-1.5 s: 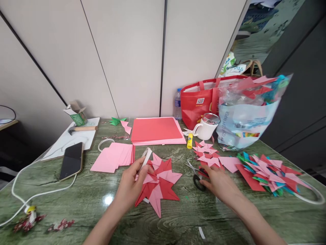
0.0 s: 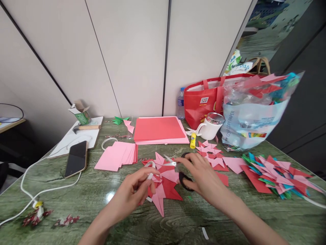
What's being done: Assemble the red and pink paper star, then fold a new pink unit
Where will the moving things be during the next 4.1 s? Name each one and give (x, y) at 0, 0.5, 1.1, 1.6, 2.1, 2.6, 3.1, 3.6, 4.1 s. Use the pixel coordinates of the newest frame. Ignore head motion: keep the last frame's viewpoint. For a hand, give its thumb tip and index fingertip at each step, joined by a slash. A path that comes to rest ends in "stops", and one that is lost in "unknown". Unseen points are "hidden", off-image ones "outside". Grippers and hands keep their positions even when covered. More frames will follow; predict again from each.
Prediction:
white tape roll: (149, 173) (121, 175) stops
black-handled scissors: (181, 170) (202, 175) (200, 171) stops
left hand: (150, 180)/(158, 170) (127, 173)/(132, 160) (149, 171)/(158, 166) (152, 179)/(155, 163) (154, 178)/(155, 165) (153, 179)/(155, 167) (152, 177)/(156, 166) stops
right hand: (186, 175)/(175, 162) (213, 178)/(200, 170) (153, 165)/(151, 167) (164, 163)/(158, 150) (164, 168)/(159, 151) (164, 169)/(160, 151) (165, 165)/(157, 148) (162, 163)/(156, 149) (163, 163)/(157, 147)

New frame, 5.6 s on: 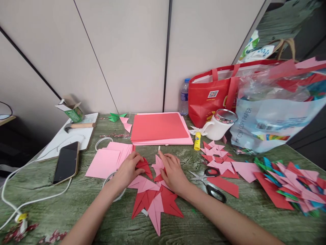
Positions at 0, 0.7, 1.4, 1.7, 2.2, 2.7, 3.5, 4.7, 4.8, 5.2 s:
small strip of white tape: (159, 148) (163, 147) (165, 146) (166, 146) (166, 147) (158, 149) (159, 148) (156, 150) stops
left hand: (143, 168)/(144, 165) (144, 168)/(146, 162) (141, 165)/(149, 164) (143, 162)/(150, 162) (147, 170)/(153, 166) (146, 171)/(151, 167) (147, 171)/(149, 165) (147, 170)/(153, 167) stops
right hand: (163, 168)/(158, 151) (164, 165)/(162, 150) (168, 165)/(165, 148) (168, 165)/(165, 148) (167, 166)/(164, 149) (160, 171)/(157, 152) (161, 170)/(159, 150) (161, 170)/(156, 153) stops

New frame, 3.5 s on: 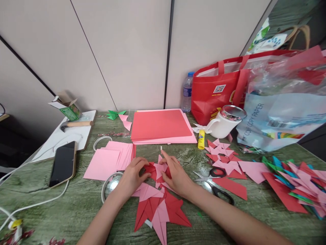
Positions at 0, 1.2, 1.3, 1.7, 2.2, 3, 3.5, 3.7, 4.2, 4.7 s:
small strip of white tape: (161, 148) (158, 150) (158, 151) (159, 151) (158, 151) (158, 152) (158, 153) (158, 152) (160, 150) (173, 156)
left hand: (149, 173)/(151, 167) (149, 171)/(155, 168) (150, 172)/(155, 169) (152, 173)/(156, 170) (152, 172)/(156, 169) (151, 173)/(156, 170) (151, 173)/(157, 170) (151, 174)/(155, 172) (155, 178)/(156, 177) (157, 179)/(156, 179)
right hand: (164, 172)/(161, 150) (164, 172)/(158, 154) (164, 172)/(158, 153) (164, 171)/(158, 154) (164, 171)/(158, 154) (165, 172)/(158, 154) (165, 173)/(158, 155) (165, 173)/(158, 155) (164, 173)/(161, 152) (178, 181)/(174, 159)

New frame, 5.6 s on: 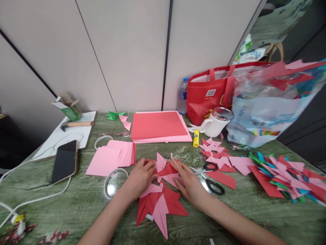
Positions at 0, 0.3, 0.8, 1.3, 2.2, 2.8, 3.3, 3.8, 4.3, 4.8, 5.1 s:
small strip of white tape: (172, 155) (171, 155) (168, 155) (168, 158) (168, 157) (169, 157) (169, 158) (169, 158) (177, 164) (173, 174) (177, 171)
left hand: (158, 175)/(157, 171) (158, 175)/(157, 172) (158, 176)/(158, 170) (160, 178)/(159, 169) (159, 177)/(159, 167) (160, 176)/(160, 172) (161, 176)/(161, 170) (160, 177)/(164, 169) (160, 176)/(164, 170) (161, 176)/(164, 170) (164, 178)/(165, 170)
right hand: (175, 177)/(172, 158) (175, 176)/(172, 157) (174, 177)/(169, 159) (175, 179)/(169, 161) (174, 182)/(170, 162) (174, 181)/(170, 161) (173, 183)/(169, 162) (173, 184)/(169, 163) (182, 192)/(180, 168) (179, 201)/(175, 179) (181, 195)/(177, 174)

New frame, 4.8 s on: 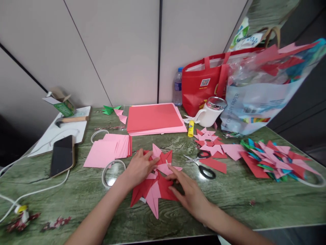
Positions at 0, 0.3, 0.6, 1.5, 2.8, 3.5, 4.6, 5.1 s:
small strip of white tape: (167, 163) (171, 159) (171, 157) (159, 154) (160, 152) (160, 160) (162, 156) (160, 158)
left hand: (156, 165)/(159, 160) (158, 167)/(160, 159) (162, 176)/(159, 159) stops
right hand: (173, 186)/(168, 167) (175, 181)/(171, 162) (175, 179)/(172, 161) (176, 174)/(159, 155) (171, 173)/(158, 153) (181, 170)/(162, 164) (172, 172)/(162, 157) (172, 171)/(160, 162)

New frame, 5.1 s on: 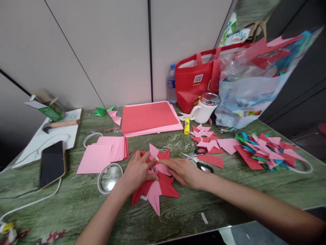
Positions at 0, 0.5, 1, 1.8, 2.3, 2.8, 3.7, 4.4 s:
left hand: (160, 178)/(156, 161) (159, 181)/(156, 161) (161, 180)/(156, 162) (162, 176)/(156, 165) (164, 176)/(157, 157) (166, 175)/(156, 159) stops
right hand: (171, 172)/(158, 163) (168, 173)/(159, 163) (169, 172)/(159, 164) (169, 173)/(157, 159) (169, 172)/(158, 157) (169, 172)/(158, 159) (169, 171)/(159, 153) (170, 170)/(160, 155)

